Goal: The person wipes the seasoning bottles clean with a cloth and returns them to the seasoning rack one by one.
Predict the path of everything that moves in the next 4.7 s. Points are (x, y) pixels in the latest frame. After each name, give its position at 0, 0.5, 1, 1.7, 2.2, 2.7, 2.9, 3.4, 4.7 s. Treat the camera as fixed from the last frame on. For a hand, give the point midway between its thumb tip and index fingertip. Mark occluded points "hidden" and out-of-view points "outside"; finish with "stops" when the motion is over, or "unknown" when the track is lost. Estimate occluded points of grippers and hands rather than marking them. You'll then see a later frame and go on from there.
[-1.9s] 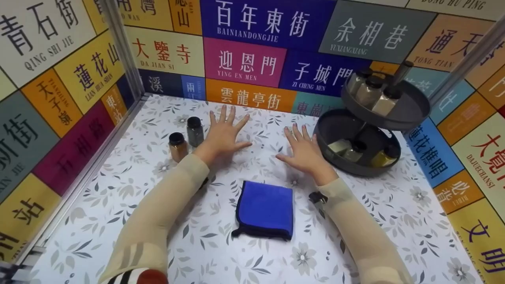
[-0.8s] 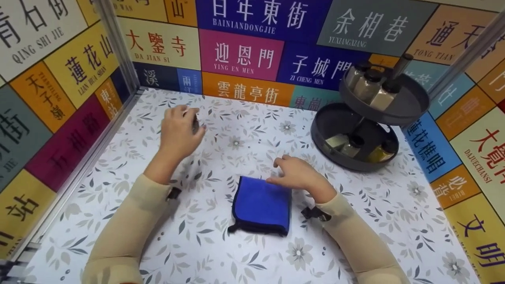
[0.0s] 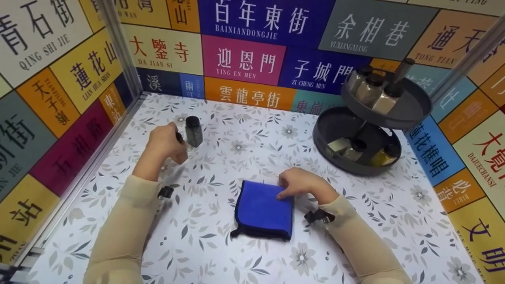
orange spice bottle with black cap: (181, 147) (181, 147) (193, 143) (241, 125) (250, 124) (255, 131) (258, 135) (260, 139) (262, 138)
blue cloth with black trim: (265, 209) (265, 209) (261, 197) (284, 143) (284, 143) (282, 138) (279, 138) (273, 149) (271, 149)
left hand: (185, 140) (184, 147) (199, 138) (245, 118) (259, 119) (261, 129) (264, 132) (265, 140) (264, 139)
right hand: (285, 191) (291, 192) (279, 176) (304, 127) (298, 127) (294, 126) (292, 128) (282, 135) (281, 134)

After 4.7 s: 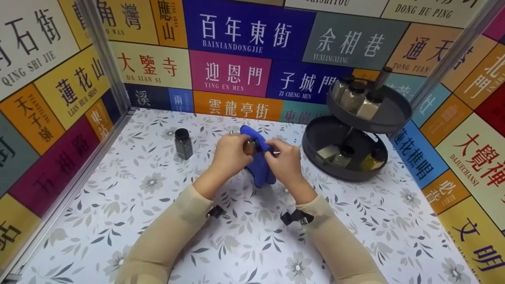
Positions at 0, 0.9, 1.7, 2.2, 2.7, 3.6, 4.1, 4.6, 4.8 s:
blue cloth with black trim: (260, 158) (260, 155) (261, 157) (260, 160) (258, 160) (258, 156) (258, 146) (260, 147) (259, 155)

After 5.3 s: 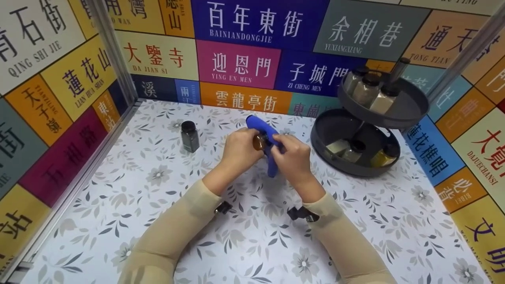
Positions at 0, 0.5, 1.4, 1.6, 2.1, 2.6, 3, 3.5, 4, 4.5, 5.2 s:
blue cloth with black trim: (270, 143) (268, 141) (271, 148) (269, 156) (280, 141) (264, 165) (278, 144) (274, 156) (266, 163) (277, 149) (263, 167)
left hand: (266, 140) (263, 144) (269, 135) (270, 132) (275, 135) (269, 129) (274, 132) (275, 133) (270, 127) (275, 133) (267, 125)
right hand: (280, 136) (277, 138) (285, 130) (281, 133) (288, 128) (277, 138) (287, 129) (284, 131) (278, 136) (286, 129) (275, 140)

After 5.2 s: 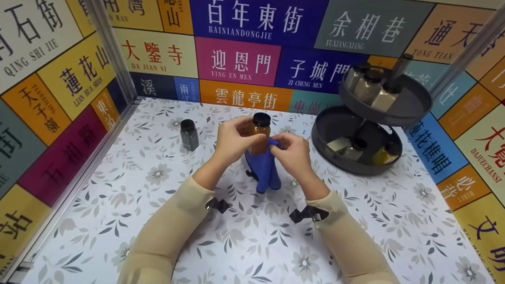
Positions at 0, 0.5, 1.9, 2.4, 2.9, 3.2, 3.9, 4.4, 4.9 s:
orange spice bottle with black cap: (260, 133) (266, 142) (267, 142) (260, 133) (265, 139) (267, 140) (267, 141) (265, 138) (263, 136)
blue cloth with black trim: (264, 166) (278, 134) (280, 138) (267, 162) (278, 141) (279, 143) (280, 144) (270, 163) (268, 163)
left hand: (267, 124) (275, 132) (275, 133) (267, 122) (272, 128) (274, 129) (276, 132) (272, 127) (270, 125)
right hand: (275, 138) (289, 125) (292, 124) (278, 133) (289, 126) (288, 125) (289, 125) (281, 129) (280, 130)

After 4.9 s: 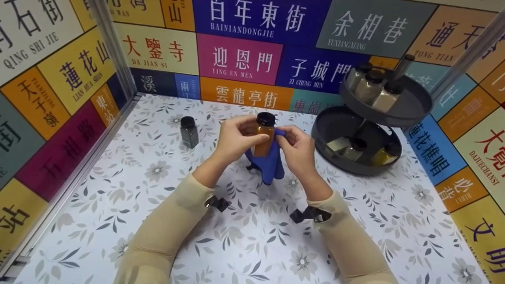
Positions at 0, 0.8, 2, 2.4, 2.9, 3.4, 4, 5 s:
orange spice bottle with black cap: (264, 134) (258, 129) (261, 131) (263, 133) (265, 139) (259, 129) (264, 134) (272, 144)
blue cloth with black trim: (267, 162) (261, 163) (262, 167) (273, 159) (274, 154) (264, 164) (274, 148) (284, 135)
left hand: (270, 123) (265, 118) (268, 120) (269, 122) (272, 127) (265, 117) (271, 122) (280, 132)
right hand: (281, 128) (275, 139) (274, 137) (283, 131) (282, 128) (277, 139) (284, 131) (296, 124)

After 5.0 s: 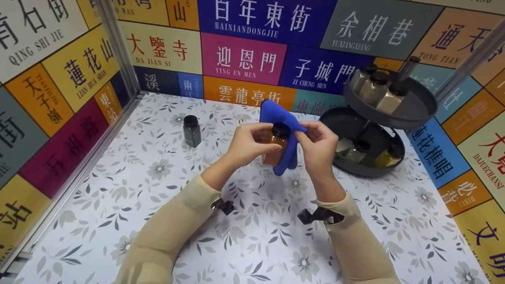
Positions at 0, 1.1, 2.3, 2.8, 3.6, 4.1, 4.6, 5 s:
orange spice bottle with black cap: (275, 144) (273, 140) (268, 133) (265, 130) (271, 138) (267, 131) (265, 130) (266, 134)
blue cloth with black trim: (288, 136) (285, 140) (268, 165) (268, 164) (284, 138) (268, 163) (271, 161) (277, 144)
left hand: (284, 133) (281, 129) (274, 122) (271, 117) (279, 126) (273, 119) (271, 118) (273, 122)
right hand: (300, 124) (297, 124) (282, 135) (281, 137) (296, 124) (282, 132) stops

